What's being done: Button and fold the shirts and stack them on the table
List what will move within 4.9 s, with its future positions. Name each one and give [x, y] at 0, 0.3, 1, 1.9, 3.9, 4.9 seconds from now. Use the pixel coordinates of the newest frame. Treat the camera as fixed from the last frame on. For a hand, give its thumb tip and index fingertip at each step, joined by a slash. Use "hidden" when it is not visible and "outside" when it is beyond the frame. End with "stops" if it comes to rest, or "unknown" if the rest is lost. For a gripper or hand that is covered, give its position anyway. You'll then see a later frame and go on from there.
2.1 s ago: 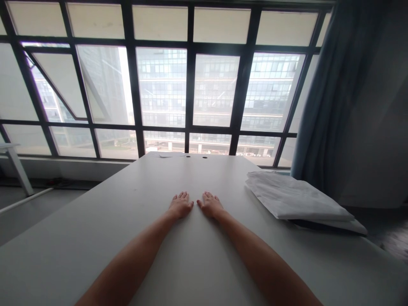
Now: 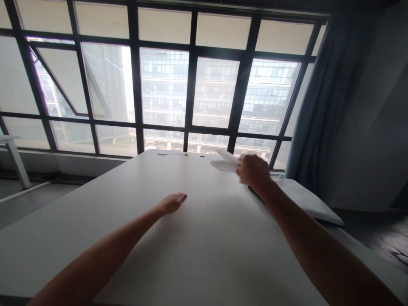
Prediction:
white button-up shirt: [231, 163] [200, 209] [192, 177] [182, 244] hidden [191, 248]
right hand: [235, 168]/[236, 168] [211, 196]/[215, 194] [230, 175]/[219, 182] [228, 211]/[230, 210] [213, 230]/[206, 213] [193, 216]/[197, 220]

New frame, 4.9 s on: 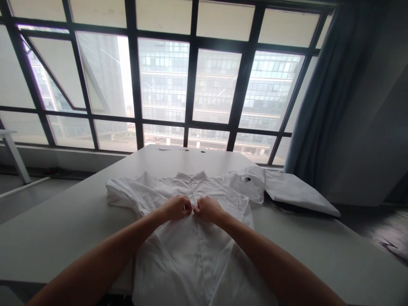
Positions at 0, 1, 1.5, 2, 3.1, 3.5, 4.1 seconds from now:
left hand: [189, 211]/[191, 212] [194, 208]/[195, 209] [194, 208]/[195, 210] [191, 205]/[193, 208] [200, 228]/[199, 232] [201, 193]/[196, 205] [198, 198]/[193, 204]
right hand: [195, 208]/[199, 212] [197, 208]/[200, 212] [199, 208]/[200, 213] [197, 207]/[200, 211] [201, 204]/[203, 206] [198, 195]/[200, 202] [200, 200]/[202, 204]

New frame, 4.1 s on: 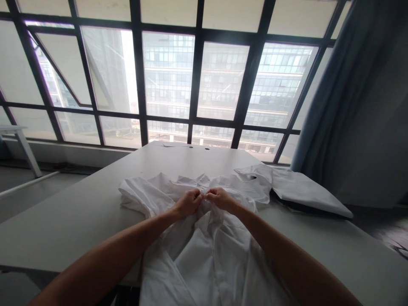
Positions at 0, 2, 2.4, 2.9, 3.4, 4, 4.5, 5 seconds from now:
white button-up shirt: [203, 236] [145, 168] [138, 167] [138, 172] stops
white button-up shirt: [307, 191] [307, 191] [307, 191] [307, 191] [307, 191] [310, 186] [215, 196] [208, 196]
left hand: [204, 196]/[199, 201] [152, 161]/[145, 159] [169, 173]/[162, 170] [166, 179]/[164, 174] [169, 172]/[167, 168] [183, 187]/[181, 186] unknown
right hand: [206, 197]/[208, 201] [206, 167]/[208, 164] [207, 166]/[208, 163] [208, 168]/[209, 166] [212, 181]/[212, 178] [288, 180]/[288, 181] [201, 195]/[201, 194] [225, 186]/[227, 187]

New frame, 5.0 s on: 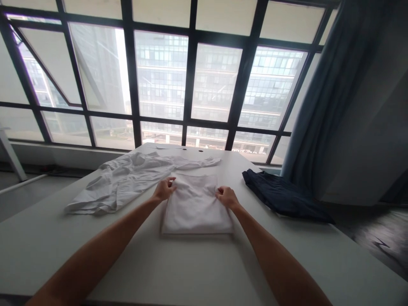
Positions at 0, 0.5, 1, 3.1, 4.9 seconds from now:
white button-up shirt: [196, 204] [184, 241] [184, 237] [191, 199] [189, 229]
left hand: [179, 187]/[177, 180] [174, 194]/[176, 195] [178, 198]/[162, 204] [173, 205]/[175, 195] [185, 219]/[177, 225]
right hand: [214, 193]/[216, 194] [217, 188]/[213, 195] [202, 209]/[209, 213] [207, 218]/[200, 202] [193, 208]/[204, 217]

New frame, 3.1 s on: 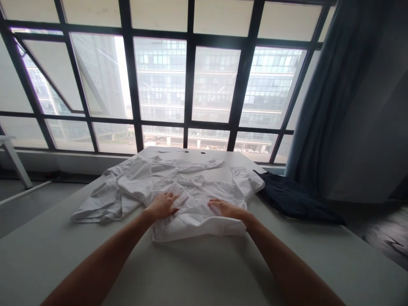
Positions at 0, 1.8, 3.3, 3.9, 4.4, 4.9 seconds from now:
white button-up shirt: [196, 204] [197, 236] stops
left hand: [178, 210]/[180, 199] [192, 225]/[184, 231] [195, 205]/[196, 206] [198, 206]/[197, 207] [196, 204]/[196, 206] [197, 203]/[198, 204]
right hand: [214, 223]/[205, 206] [199, 213]/[210, 221] [198, 202]/[200, 207] [201, 204]/[202, 210] stops

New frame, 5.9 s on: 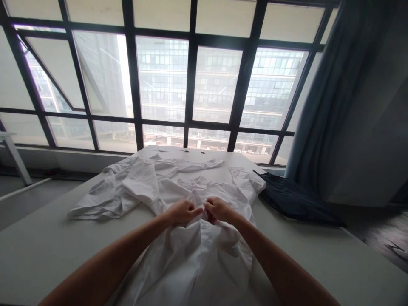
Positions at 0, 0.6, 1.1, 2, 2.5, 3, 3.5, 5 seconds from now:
white button-up shirt: [196, 234] [196, 236] [197, 235] [197, 234] [199, 245] stops
left hand: [201, 207]/[190, 215] [200, 210]/[199, 215] [199, 207]/[197, 211] [188, 208]/[190, 203] [183, 197]/[174, 202] [186, 194]/[188, 196] [187, 192]/[193, 186] [180, 188]/[183, 181]

